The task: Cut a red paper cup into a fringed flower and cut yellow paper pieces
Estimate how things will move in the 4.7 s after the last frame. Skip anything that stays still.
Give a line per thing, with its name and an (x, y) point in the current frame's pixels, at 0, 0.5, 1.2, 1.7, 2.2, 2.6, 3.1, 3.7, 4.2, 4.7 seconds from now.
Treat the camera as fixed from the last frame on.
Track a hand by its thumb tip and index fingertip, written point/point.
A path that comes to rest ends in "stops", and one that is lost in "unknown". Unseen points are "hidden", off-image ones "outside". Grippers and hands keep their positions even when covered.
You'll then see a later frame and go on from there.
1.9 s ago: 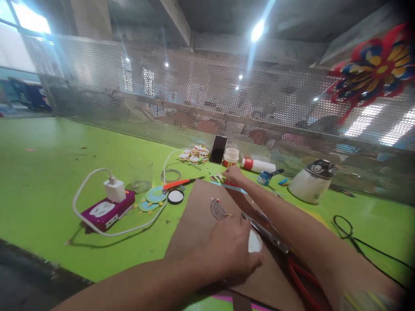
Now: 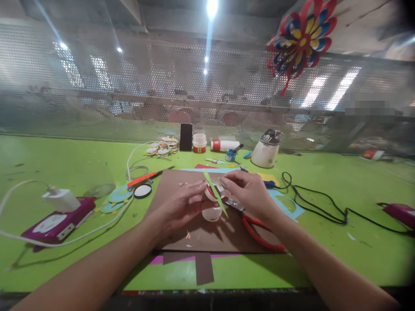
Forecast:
white patterned cup base: (211, 213) (211, 213) (211, 213) (211, 213) (211, 213) (214, 202) (216, 205) (214, 208) (215, 204) (217, 200)
red and white cup piece: (213, 192) (216, 207) (197, 182) (204, 191) hidden hidden hidden hidden hidden hidden
green paper cutout: (215, 192) (219, 207) (214, 206) (211, 212) hidden hidden hidden (222, 203) hidden hidden
left hand: (209, 184)/(220, 184) (215, 196)/(225, 199) (198, 173)/(199, 180) (209, 185)/(207, 189) unknown
right hand: (221, 178)/(221, 180) (216, 182)/(219, 187) (217, 190)/(216, 193) (218, 192)/(218, 194) (224, 183)/(225, 189) (222, 185)/(226, 192) (221, 189)/(227, 197) (225, 196)/(221, 194) (220, 212)/(208, 194) (220, 210)/(209, 195)

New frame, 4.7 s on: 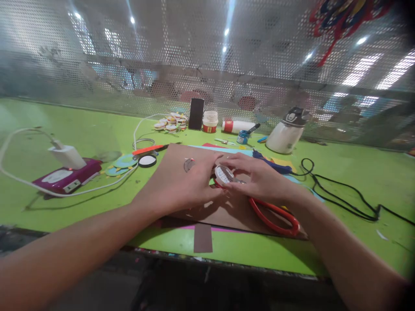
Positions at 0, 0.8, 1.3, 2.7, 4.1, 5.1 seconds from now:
white patterned cup base: (223, 175) (225, 169) (227, 167) (220, 167) (221, 159) (218, 156)
red and white cup piece: hidden (219, 172) (219, 169) (214, 156) (218, 149) (217, 147)
green paper cutout: hidden (210, 173) (211, 171) hidden (238, 140) hidden
left hand: (224, 188)/(230, 159) (230, 183)/(230, 162) (229, 182)/(228, 159) (221, 159)/(229, 153) (225, 159)/(227, 141) (221, 149)/(230, 150)
right hand: (225, 184)/(215, 168) (227, 177)/(217, 164) (230, 177)/(219, 158) (228, 172)/(214, 157) (232, 173)/(228, 149) (232, 179)/(223, 150)

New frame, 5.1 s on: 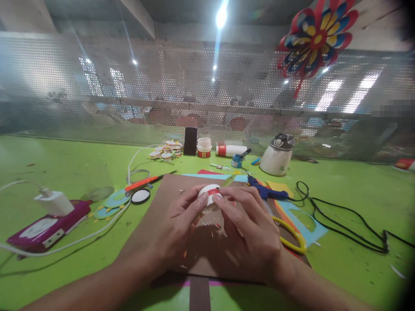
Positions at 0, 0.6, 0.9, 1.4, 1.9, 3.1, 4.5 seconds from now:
white patterned cup base: (211, 198) (213, 203) (217, 204) (220, 214) (217, 199) (226, 210) (214, 222)
red and white cup piece: (208, 190) (210, 195) (213, 191) (215, 199) (207, 190) (216, 204) (208, 205)
green paper cutout: hidden hidden (231, 185) (224, 194) (214, 182) (223, 199) (218, 205)
left hand: (212, 194)/(222, 193) (218, 203)/(223, 193) (215, 203)/(223, 191) (212, 201)/(223, 196) (203, 199)/(210, 178) (219, 224)/(227, 190) (198, 208)/(220, 202)
right hand: (227, 221)/(213, 197) (230, 213)/(217, 198) (234, 202)/(232, 198) (235, 211)/(224, 206) (222, 213)/(221, 220) (224, 220)/(223, 235) (224, 220)/(226, 206)

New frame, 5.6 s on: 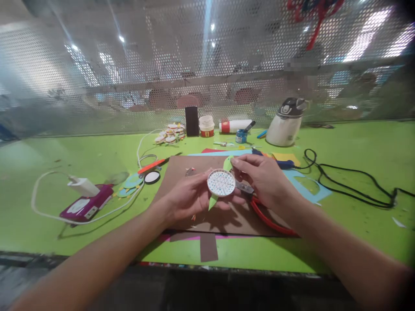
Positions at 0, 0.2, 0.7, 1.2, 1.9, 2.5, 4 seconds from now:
white patterned cup base: (221, 183) (221, 183) (220, 186) (215, 184) (208, 175) (208, 177) (214, 167)
red and white cup piece: hidden hidden hidden hidden hidden (211, 185) (208, 174)
green paper cutout: (220, 184) (220, 185) (218, 188) (215, 185) (207, 178) (203, 191) (215, 179)
left hand: (213, 169)/(237, 176) (214, 170)/(236, 176) (220, 176)/(233, 177) (221, 178)/(231, 183) (212, 167)/(219, 175) (215, 173)/(220, 176) (207, 172)/(214, 169)
right hand: (228, 160)/(232, 170) (227, 162)/(231, 172) (222, 168)/(230, 176) (223, 170)/(231, 178) (219, 168)/(224, 179) (211, 176)/(220, 192) (224, 169)/(222, 181)

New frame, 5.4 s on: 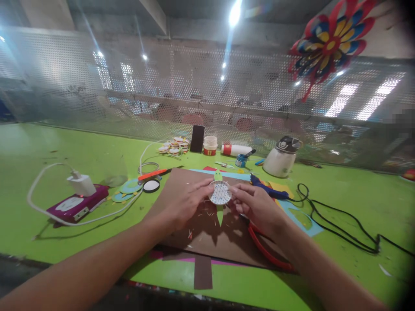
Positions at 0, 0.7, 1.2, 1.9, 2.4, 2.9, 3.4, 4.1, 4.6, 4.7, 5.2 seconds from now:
white patterned cup base: (220, 193) (225, 193) (227, 195) (226, 195) (229, 196) (231, 198) (231, 200) (229, 199) (229, 200) (228, 200) (221, 200)
red and white cup piece: hidden (218, 182) (220, 184) (229, 183) (226, 187) (223, 189) (222, 191) (220, 191) (219, 192) (219, 192) (212, 189)
green paper cutout: (219, 197) (226, 182) (227, 184) (221, 185) (223, 191) (223, 194) (225, 196) (225, 194) (225, 194) (225, 194) (218, 185)
left hand: (216, 186)/(224, 183) (223, 194)/(233, 177) (221, 196)/(233, 180) (213, 194)/(222, 188) (223, 205)/(231, 178) (223, 207)/(232, 182) (223, 210)/(232, 182) (220, 208)/(230, 185) (221, 210)/(229, 187) (221, 210)/(230, 187) (214, 197)/(222, 184)
right hand: (228, 188)/(227, 196) (236, 197)/(230, 189) (236, 197)/(232, 188) (244, 198)/(239, 195) (242, 198)/(236, 199) (241, 197)/(238, 199) (240, 198)/(237, 202) (239, 198)/(237, 203) (238, 200)/(237, 206) (237, 199)/(236, 206) (236, 199)/(235, 201)

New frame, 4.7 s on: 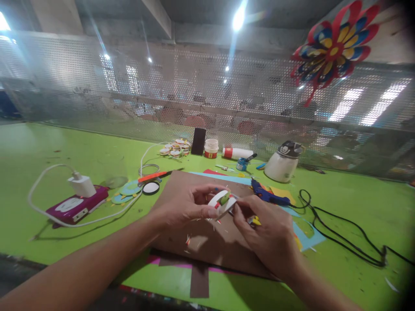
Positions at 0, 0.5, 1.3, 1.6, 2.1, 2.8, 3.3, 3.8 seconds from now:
white patterned cup base: (227, 206) (220, 206) (226, 217) (225, 217) (221, 214) (216, 201) stops
red and white cup piece: (218, 198) (211, 194) hidden hidden hidden (217, 211) (213, 208) (209, 205)
green paper cutout: (224, 200) (217, 190) (225, 220) (224, 219) (219, 217) (210, 214) (211, 213) (215, 211)
left hand: (219, 217)/(229, 193) (212, 203)/(222, 189) (222, 198)/(234, 214) (222, 198)/(238, 211) (220, 194)/(234, 212) (216, 194)/(220, 199) (214, 193)/(220, 201) (212, 189)/(221, 201)
right hand: (236, 205)/(235, 213) (235, 205)/(234, 207) (232, 196)/(235, 203) (232, 194)/(236, 203) (229, 199)/(236, 208) (223, 198)/(227, 210) (217, 202)/(218, 214) (219, 200)/(219, 213)

